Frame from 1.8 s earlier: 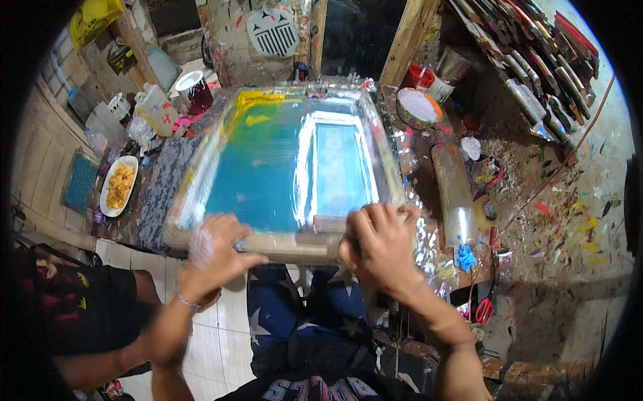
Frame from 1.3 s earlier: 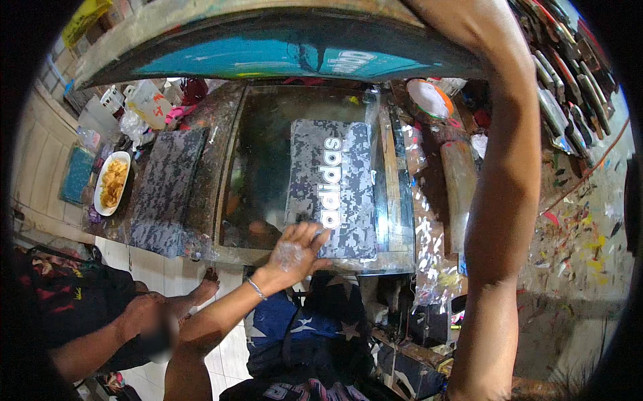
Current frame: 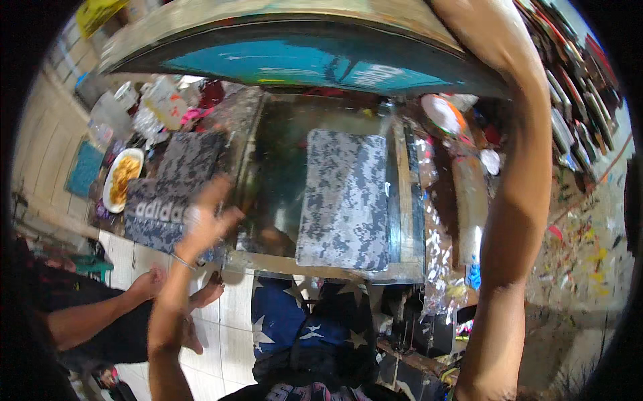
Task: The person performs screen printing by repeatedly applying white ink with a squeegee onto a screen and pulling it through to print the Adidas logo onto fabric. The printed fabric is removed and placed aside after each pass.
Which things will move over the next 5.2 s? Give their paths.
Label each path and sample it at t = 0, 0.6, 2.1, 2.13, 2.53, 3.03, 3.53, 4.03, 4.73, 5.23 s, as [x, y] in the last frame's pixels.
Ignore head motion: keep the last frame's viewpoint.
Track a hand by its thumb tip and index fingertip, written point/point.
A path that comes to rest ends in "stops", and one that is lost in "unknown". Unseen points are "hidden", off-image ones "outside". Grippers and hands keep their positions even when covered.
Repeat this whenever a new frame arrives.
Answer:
wooden printing screen with teal mesh: [306, 58] [321, 60] [288, 132] [289, 148] [307, 181] stops
wooden squeegee: hidden hidden [379, 152] [377, 175] [351, 229] [355, 222] [352, 123] [352, 255] [354, 256] [354, 126]
gray camouflage fabric piece: [166, 214] [224, 205] hidden hidden hidden hidden hidden hidden hidden hidden
left hand: [231, 220]/[220, 183] [309, 259]/[309, 215] [258, 218]/[246, 150] [253, 225]/[250, 160] [287, 284]/[281, 266] [287, 292]/[280, 274] [283, 298]/[279, 278] [287, 290]/[280, 272] [288, 287]/[280, 269] [286, 293]/[278, 276]
right hand: outside/[433, 8] outside/[446, 9] [375, 147]/[421, 140] [368, 188]/[409, 165] [352, 235]/[355, 223] [357, 229]/[355, 221] [356, 125]/[351, 118] [358, 257]/[352, 246] [357, 259]/[352, 249] [357, 124]/[353, 119]

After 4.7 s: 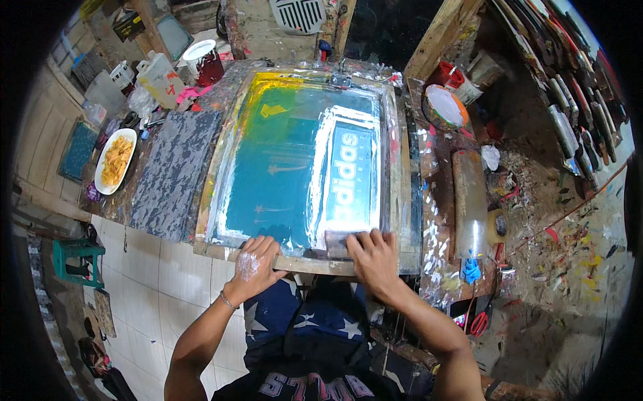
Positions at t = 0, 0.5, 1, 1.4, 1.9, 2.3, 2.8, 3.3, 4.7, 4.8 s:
wooden printing screen with teal mesh: [301, 163] [301, 163] [301, 163] [301, 149] [307, 50] [313, 32] [296, 76] [305, 167] stops
wooden squeegee: [352, 244] [356, 111] [346, 240] [366, 232] [383, 192] [402, 139] [431, 40] [345, 259] [352, 246] [349, 258]
gray camouflage fabric piece: [359, 228] [359, 228] [359, 228] [359, 228] [359, 228] [351, 183] [356, 186] hidden hidden hidden
left hand: [282, 273]/[275, 255] [280, 280]/[273, 262] [281, 274]/[273, 258] [289, 261]/[276, 233] [336, 266]/[344, 240] [316, 254]/[322, 245] [307, 254]/[296, 209] [275, 279]/[274, 258] stops
right hand: [354, 247]/[350, 236] [360, 109]/[356, 104] [354, 242]/[351, 233] [358, 242]/[376, 223] outside/[477, 37] outside [414, 36]/[462, 72] [345, 280]/[350, 259] [358, 247]/[360, 242] [356, 260]/[355, 251]

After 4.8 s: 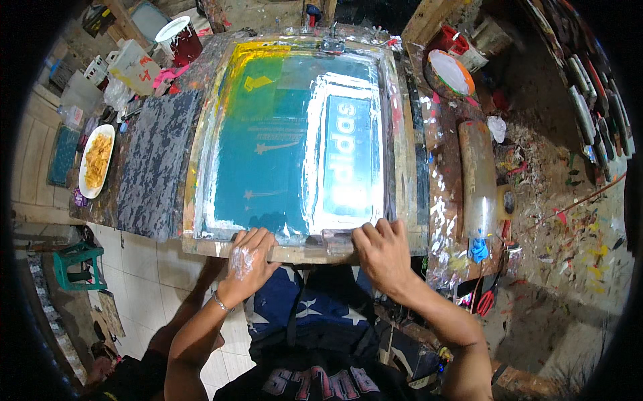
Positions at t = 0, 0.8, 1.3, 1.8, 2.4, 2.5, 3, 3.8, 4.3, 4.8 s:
wooden printing screen with teal mesh: [295, 143] [295, 143] [295, 143] [295, 143] [295, 143] [295, 143] [295, 143] [298, 135] [314, 6] outside
wooden squeegee: [352, 242] [349, 90] [352, 108] [348, 194] [347, 126] [347, 185] [346, 84] [362, 217] hidden hidden
left hand: [276, 264]/[272, 246] [273, 274]/[270, 255] [274, 272]/[271, 255] [274, 272]/[271, 254] [274, 273]/[271, 255] [274, 273]/[271, 254] [275, 269]/[268, 253] [269, 262]/[255, 239] [331, 235]/[334, 205] [319, 232]/[322, 224]
right hand: [360, 244]/[358, 234] [352, 95]/[351, 87] [362, 109]/[359, 106] [355, 199]/[353, 189] [359, 128]/[352, 119] [358, 185]/[349, 171] [356, 86]/[352, 83] [369, 241]/[376, 218] unknown

